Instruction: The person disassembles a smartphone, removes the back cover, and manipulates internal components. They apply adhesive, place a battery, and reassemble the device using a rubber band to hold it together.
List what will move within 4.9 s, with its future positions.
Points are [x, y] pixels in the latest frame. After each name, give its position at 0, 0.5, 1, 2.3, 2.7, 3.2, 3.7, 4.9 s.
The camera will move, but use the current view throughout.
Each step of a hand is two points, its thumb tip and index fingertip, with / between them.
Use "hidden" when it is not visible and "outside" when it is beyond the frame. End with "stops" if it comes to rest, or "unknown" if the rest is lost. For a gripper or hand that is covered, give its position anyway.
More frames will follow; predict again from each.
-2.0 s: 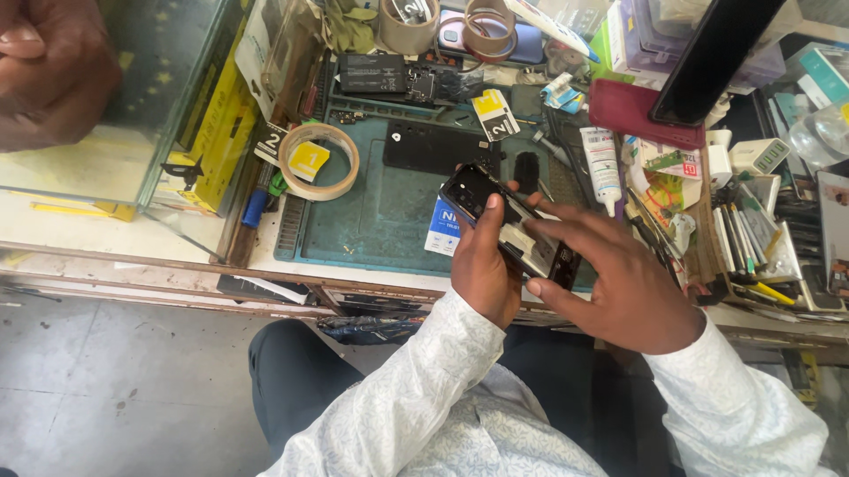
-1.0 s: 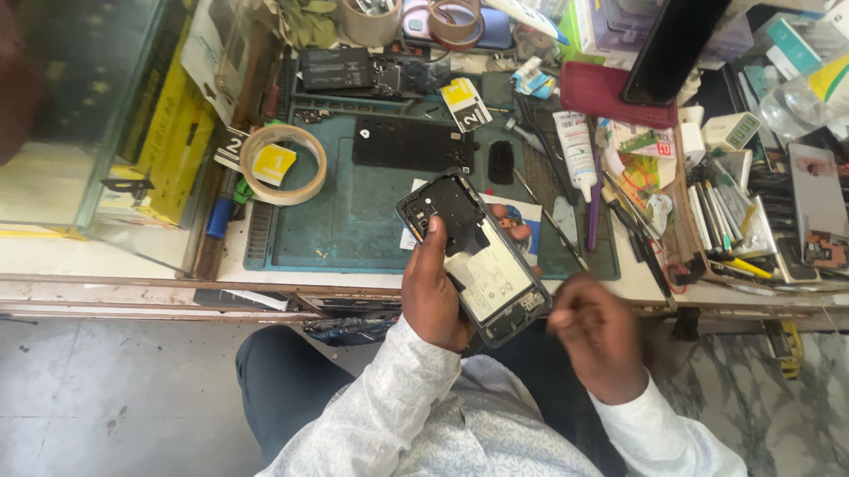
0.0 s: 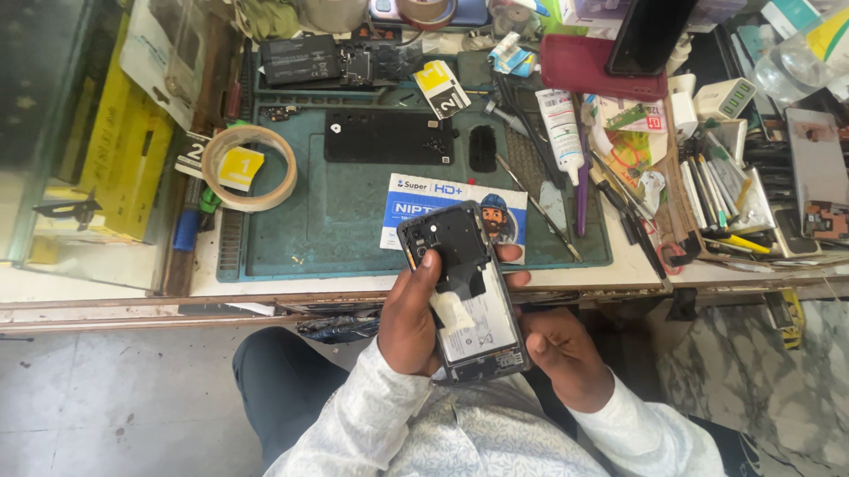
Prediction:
smartphone with open back: [463, 291] [469, 324] [479, 358] [518, 341] [519, 317] [465, 248] [462, 211] [485, 213]
left hand: [427, 249]/[480, 224] [444, 281]/[496, 266] [466, 321]/[508, 293] [513, 361]/[522, 367] [511, 341]/[509, 331] [437, 209]/[432, 182] [450, 197]/[419, 168] [454, 216]/[452, 202]
right hand: [534, 337]/[510, 360] [523, 339]/[535, 360] [518, 328]/[532, 352] [534, 355]/[541, 315] [496, 331]/[510, 306] [475, 313]/[487, 232] [506, 245]/[494, 204] [515, 234]/[502, 186]

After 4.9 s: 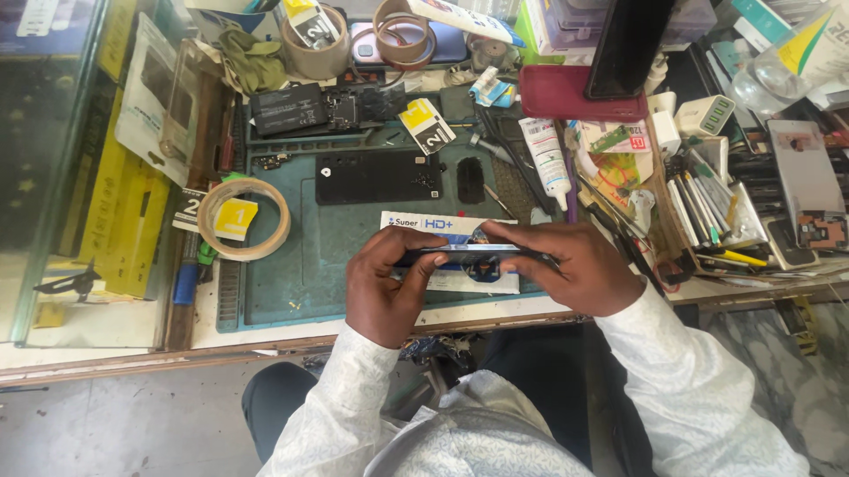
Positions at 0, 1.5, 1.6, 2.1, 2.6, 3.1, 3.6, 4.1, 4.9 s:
smartphone with open back: [471, 252] [479, 260] [480, 267] [434, 303] [435, 309] [426, 317] [422, 327] [430, 319] [454, 349]
left hand: [441, 257]/[437, 244] [397, 248]/[415, 232] [397, 250]/[417, 236] [404, 300]/[443, 270] [427, 311]/[427, 275] [426, 300]/[425, 264] [382, 295]/[435, 255] [388, 279]/[435, 245] [443, 303]/[484, 285]
right hand: [503, 270]/[486, 224] [530, 287]/[508, 243] [530, 297]/[510, 252] [490, 363]/[461, 329] [516, 322]/[494, 293] [505, 347]/[488, 321] [499, 367]/[478, 336] [590, 247]/[582, 231] [646, 182]/[648, 181]

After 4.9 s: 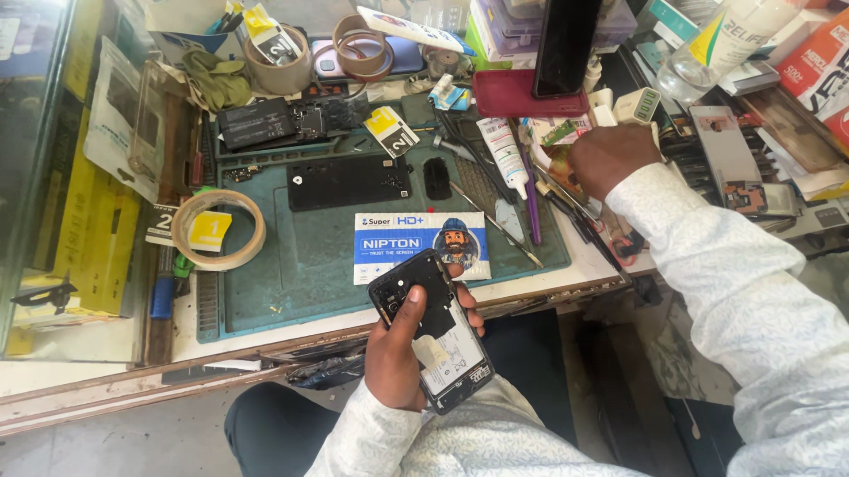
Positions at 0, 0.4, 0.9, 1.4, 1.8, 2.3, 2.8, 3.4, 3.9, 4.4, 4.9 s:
smartphone with open back: [431, 330] [428, 331] [417, 335] [424, 348] [423, 342] [404, 339] [410, 343] [397, 336] [397, 347] [435, 352] [399, 374]
green rubber band: hidden hidden [516, 188] [451, 266] [431, 253] [411, 309] [450, 282] [404, 353] [403, 324] [438, 337] [400, 331]
left hand: [416, 287]/[454, 270] [413, 288]/[451, 273] [398, 293]/[440, 268] [415, 308]/[456, 295] [427, 312]/[452, 299] [407, 308]/[434, 289] [425, 342]/[443, 300] [412, 334]/[425, 319] [408, 336]/[436, 308] [436, 360]/[438, 308] [411, 339]/[437, 328]
right hand: [592, 169]/[594, 168] [585, 154]/[589, 145] [526, 196]/[527, 189] [467, 271]/[467, 278] [453, 251]/[424, 250] [491, 305]/[503, 300] [551, 205]/[468, 186] [468, 385]/[456, 357] [648, 238]/[564, 252] [460, 389]/[415, 316] [466, 314]/[459, 287]

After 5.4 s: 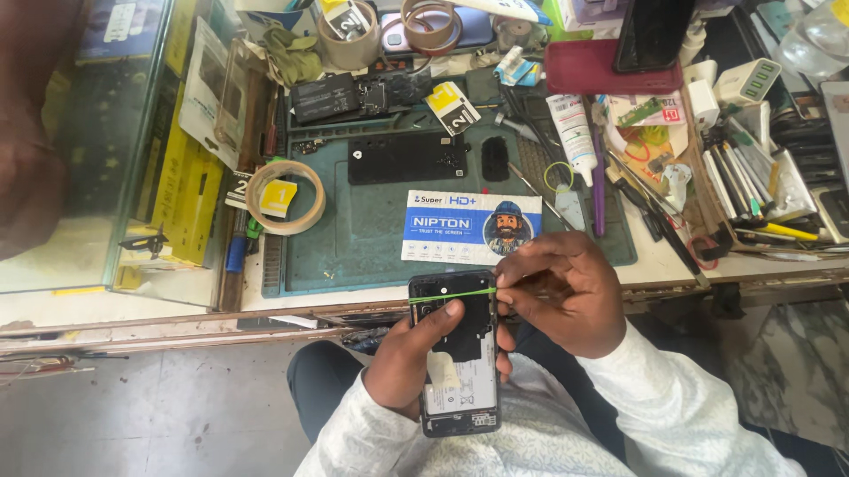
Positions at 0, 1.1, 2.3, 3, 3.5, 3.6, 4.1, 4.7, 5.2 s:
smartphone with open back: [455, 352] [413, 299] [444, 344] [428, 343] [436, 342] [449, 310] [414, 335] [444, 328] [438, 347]
green rubber band: [454, 294] [366, 281] [453, 400] [446, 402] [436, 397] [435, 395] [426, 385] hidden hidden
yellow-green rubber band: [558, 176] [558, 176] [561, 181] [479, 266] [487, 225] [433, 278] [493, 274] [452, 353] [476, 329]
left hand: [456, 303]/[495, 307] [369, 288]/[413, 236] [451, 309]/[488, 270] [425, 315]/[473, 282] [445, 325]/[468, 296] [457, 320]/[461, 280] [435, 342]/[436, 291] [451, 356]/[453, 307] [469, 376]/[464, 315]
right hand: [514, 301]/[528, 251] [483, 329]/[470, 296] [564, 180]/[575, 167] [483, 262]/[484, 257] [498, 253]/[470, 215] [476, 324]/[443, 256] [715, 209]/[616, 207] [524, 401]/[515, 375] [683, 227]/[548, 223]

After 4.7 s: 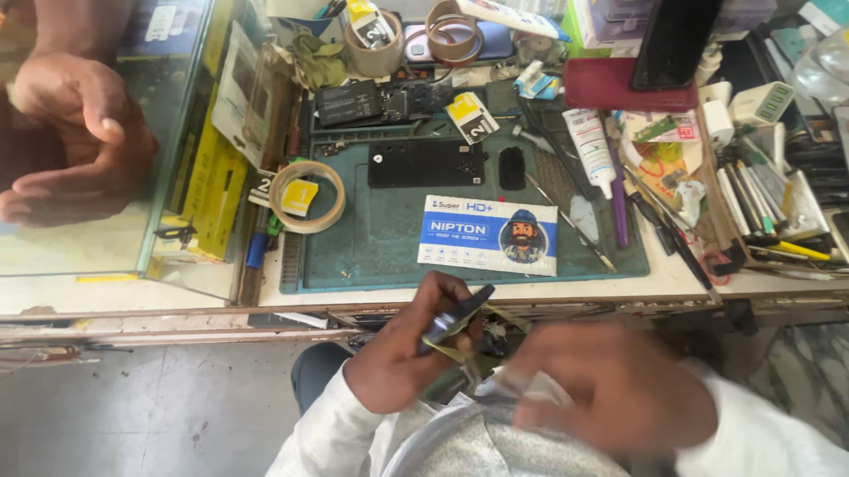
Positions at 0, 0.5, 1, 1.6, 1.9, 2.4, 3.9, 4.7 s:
smartphone with open back: [458, 325] [455, 340] [470, 331] [449, 362] [453, 366] [476, 363] [484, 314] [482, 316]
green rubber band: hidden hidden hidden [446, 422] [456, 427] [464, 416] [482, 364] [478, 367]
yellow-green rubber band: [464, 350] [490, 326] [463, 347] [454, 322] [456, 324] [481, 326] [495, 274] [487, 275]
left hand: [464, 353]/[467, 304] [487, 369]/[481, 311] [471, 360]/[469, 298] [462, 349]/[484, 308] [462, 349]/[495, 322] [494, 342]/[515, 314] [474, 323]/[519, 310] [469, 323]/[519, 314]
right hand: [536, 399]/[527, 373] [697, 229]/[563, 224] [484, 420]/[483, 392] [505, 314]/[507, 301] [505, 320]/[508, 308] [512, 318]/[494, 282] [691, 159]/[682, 162] [696, 148]/[699, 139]

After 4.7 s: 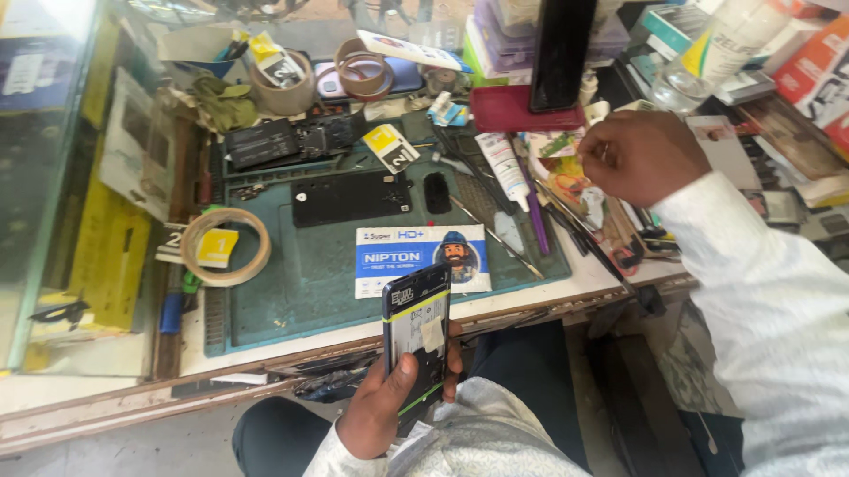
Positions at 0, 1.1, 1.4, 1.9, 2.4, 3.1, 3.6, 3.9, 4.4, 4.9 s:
smartphone with open back: [418, 344] [393, 358] [408, 353] [386, 359] [397, 329] [415, 319] [366, 308] [361, 323] [369, 323] [375, 314]
green rubber band: [421, 397] [394, 432] [402, 422] [389, 423] hidden hidden [322, 291] [317, 315] [330, 313] [334, 295]
yellow-green rubber band: [417, 303] [389, 311] [409, 308] [382, 312] [404, 308] [441, 320] [421, 337] stops
thin yellow-green rubber band: [605, 154] [464, 270] [494, 294] [466, 272] [577, 162] hidden hidden hidden hidden hidden
left hand: [405, 354]/[454, 336] [366, 371]/[442, 355] [390, 371]/[448, 360] [374, 365]/[428, 350] [409, 364]/[400, 319] [377, 356]/[377, 276] [196, 312]/[295, 245] [247, 302]/[294, 285] [257, 294]/[309, 277] [254, 262]/[324, 246]
right hand: [585, 163]/[587, 156] [472, 263]/[476, 253] [513, 291]/[510, 281] [478, 258]/[473, 242] [582, 165]/[581, 153] [430, 374]/[389, 263] [402, 356]/[400, 259] [393, 370]/[395, 278] [398, 367]/[403, 280] [383, 370]/[408, 272]

